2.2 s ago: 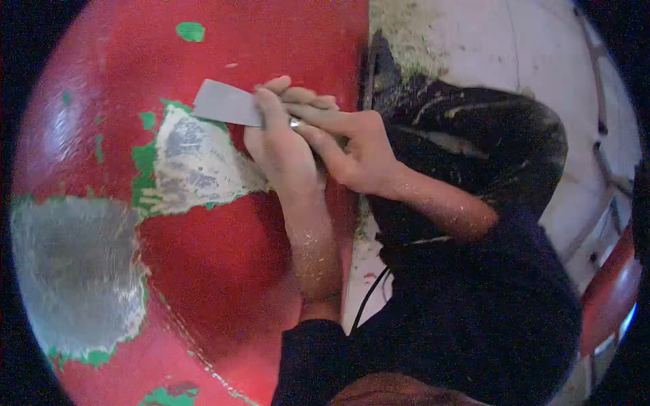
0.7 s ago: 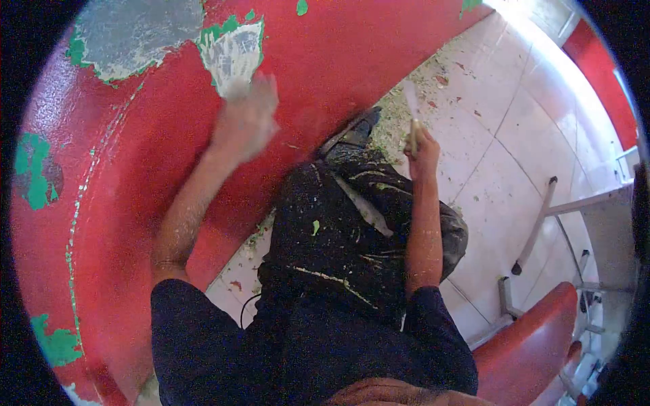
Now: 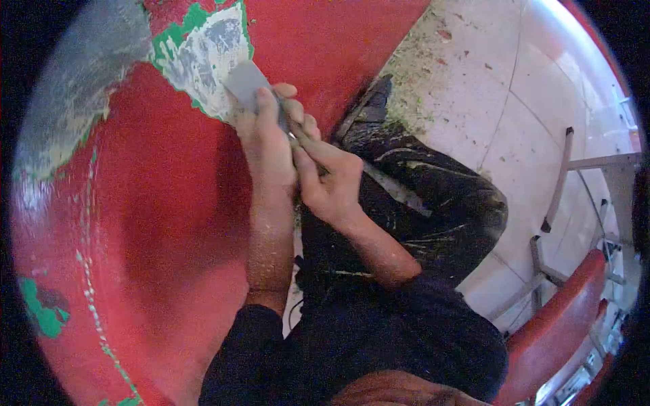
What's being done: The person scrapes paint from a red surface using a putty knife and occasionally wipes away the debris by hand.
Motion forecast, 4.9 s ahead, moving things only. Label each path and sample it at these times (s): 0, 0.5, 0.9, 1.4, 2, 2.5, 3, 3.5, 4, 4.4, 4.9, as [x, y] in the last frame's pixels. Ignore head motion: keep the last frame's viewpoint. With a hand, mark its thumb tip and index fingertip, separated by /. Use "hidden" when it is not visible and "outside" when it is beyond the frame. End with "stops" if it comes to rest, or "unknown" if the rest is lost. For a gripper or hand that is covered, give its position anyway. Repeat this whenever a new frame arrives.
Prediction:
metal putty knife with wooden handle: [278, 116] [260, 98] [269, 123] [253, 83] [250, 83] [251, 90] [238, 74] [235, 76] [255, 85] [259, 47] [274, 61]
left hand: [259, 90]/[288, 95] [240, 61]/[265, 77] [247, 88]/[270, 107] [224, 42]/[252, 59] [226, 38]/[255, 58] [229, 43]/[254, 62] [223, 34]/[248, 55] [212, 32]/[243, 49] [235, 41]/[261, 67] [244, 16]/[269, 37] [260, 17]/[284, 35]
right hand: [300, 150]/[294, 132] [279, 136]/[275, 126] [291, 152]/[287, 150] [282, 114]/[275, 114] [276, 128]/[273, 124] [277, 142]/[276, 130] [267, 133]/[266, 115] [267, 135]/[268, 126] [274, 128]/[275, 118] [280, 96]/[278, 84] [297, 105]/[294, 95]

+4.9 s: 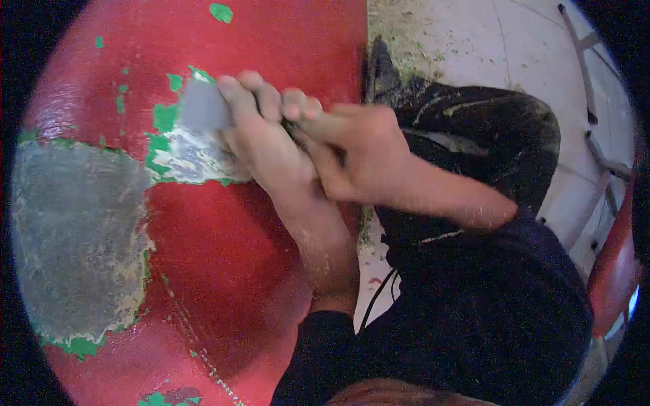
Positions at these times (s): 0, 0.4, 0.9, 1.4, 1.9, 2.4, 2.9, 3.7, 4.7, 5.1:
metal putty knife with wooden handle: [263, 115] [253, 104] [269, 128] [268, 149] [268, 177] [288, 98] [472, 36] [479, 37] [480, 42] [476, 45]
left hand: [217, 84]/[254, 84] [213, 69]/[250, 74] [220, 102]/[257, 101] [215, 124]/[252, 132] [220, 145]/[254, 159] [237, 113]/[230, 81] [350, 176]/[343, 139] [227, 159]/[175, 105] [343, 196]/[342, 162] [359, 218]/[346, 189]
right hand: [313, 140]/[304, 132] [301, 138]/[298, 132] [312, 145]/[319, 145] [310, 162]/[312, 159] [304, 189]/[308, 185] [328, 111]/[306, 93] [471, 38]/[468, 45] [484, 36]/[477, 47] [485, 41]/[477, 49] [478, 43]/[475, 56]

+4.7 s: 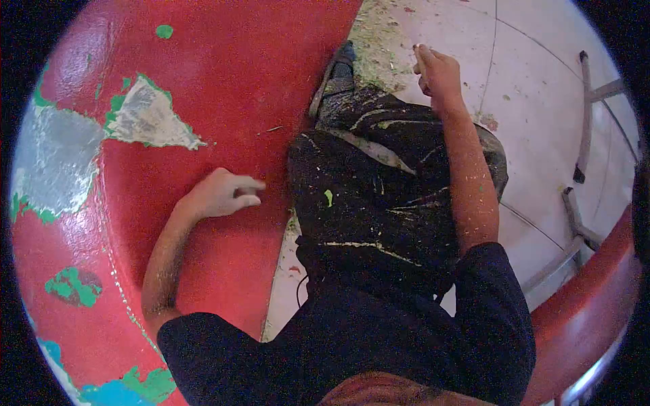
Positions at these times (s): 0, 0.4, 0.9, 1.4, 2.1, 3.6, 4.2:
metal putty knife with wooden handle: [416, 49] [408, 52] [403, 54] [393, 58] [392, 58] [174, 107] [161, 87]
left hand: [235, 172]/[240, 144] [235, 191]/[236, 166] [213, 153]/[207, 126] [175, 166]/[159, 137] [199, 90]/[180, 59] [157, 99]/[186, 78] [149, 72]/[166, 75]
right hand: [421, 47]/[414, 57] [410, 50]/[407, 64] [408, 53]/[403, 59] [398, 55]/[394, 65] [397, 55]/[392, 68] [185, 128]/[183, 102] [178, 107]/[177, 101]

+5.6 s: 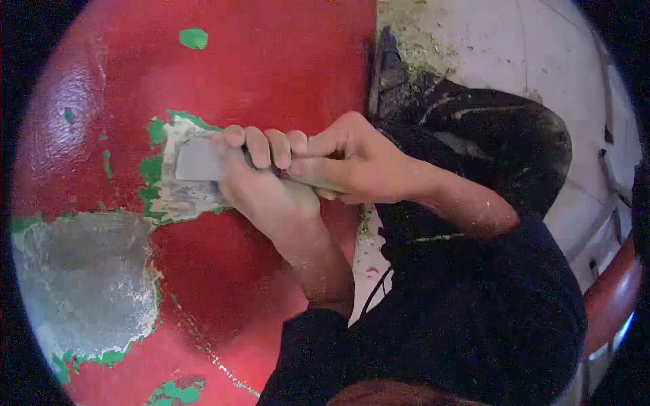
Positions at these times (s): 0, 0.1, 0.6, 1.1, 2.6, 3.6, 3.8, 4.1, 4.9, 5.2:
metal putty knife with wooden handle: [259, 167] [233, 158] [257, 169] [265, 175] [242, 147] [246, 141] [248, 145] [233, 141] [244, 155] [250, 167]
left hand: [202, 128]/[225, 137] [190, 128]/[214, 138] [206, 133]/[232, 147] [216, 133]/[236, 142] [186, 109]/[212, 115] [188, 98]/[215, 106] [195, 113]/[219, 115] [177, 101]/[203, 109] [190, 123]/[214, 131] [195, 124]/[222, 130]
right hand: [288, 172]/[312, 194] [266, 164]/[288, 187] [280, 167]/[310, 183] [285, 172]/[316, 199] [277, 145]/[314, 182] [280, 151]/[299, 185] [279, 150]/[295, 183] [273, 149]/[304, 182] [272, 163]/[303, 193] [286, 172]/[318, 201]

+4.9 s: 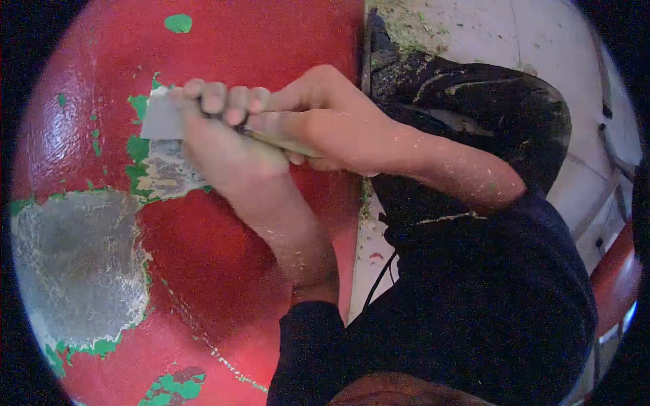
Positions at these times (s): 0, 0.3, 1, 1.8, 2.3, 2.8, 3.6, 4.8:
metal putty knife with wooden handle: [225, 122] [231, 132] [235, 117] [234, 111] [222, 118] [230, 129] [198, 140] [225, 127]
left hand: [175, 99]/[197, 103] [179, 99]/[204, 101] [188, 91]/[219, 98] [175, 79]/[208, 83] [171, 94]/[203, 96] [180, 90]/[205, 96] [152, 110]/[188, 117] [167, 91]/[201, 93]
right hand: [252, 125]/[285, 155] [265, 132]/[300, 162] [272, 140]/[267, 134] [263, 134]/[267, 126] [261, 143]/[268, 140] [272, 150]/[284, 148] [234, 162]/[245, 163] [252, 145]/[260, 138]

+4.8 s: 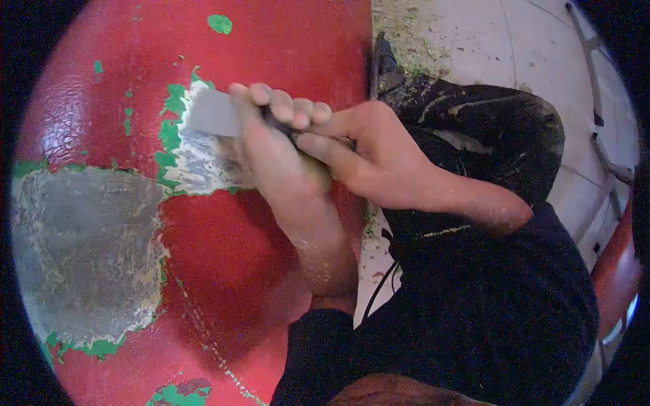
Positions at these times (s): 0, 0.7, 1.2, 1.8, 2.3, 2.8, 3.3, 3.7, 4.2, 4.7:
metal putty knife with wooden handle: [272, 124] [239, 120] [249, 155] [230, 150] [261, 182] [246, 184] [252, 150] [268, 160] [257, 150] [258, 137]
left hand: [215, 82]/[252, 89] [190, 94]/[220, 99] [208, 128]/[243, 134] [178, 119]/[210, 122] [205, 148]/[245, 157] [198, 156]/[238, 166] [212, 122]/[249, 133] [210, 128]/[245, 134] [210, 115]/[244, 120] [200, 103]/[239, 105]
right hand: [300, 142]/[301, 140] [277, 148]/[277, 145] [291, 185]/[293, 180] [284, 183]/[285, 177] [303, 207]/[308, 204] [290, 209]/[283, 202] [301, 178]/[299, 170] [296, 185]/[299, 183] [301, 172]/[302, 171] [297, 160]/[300, 158]

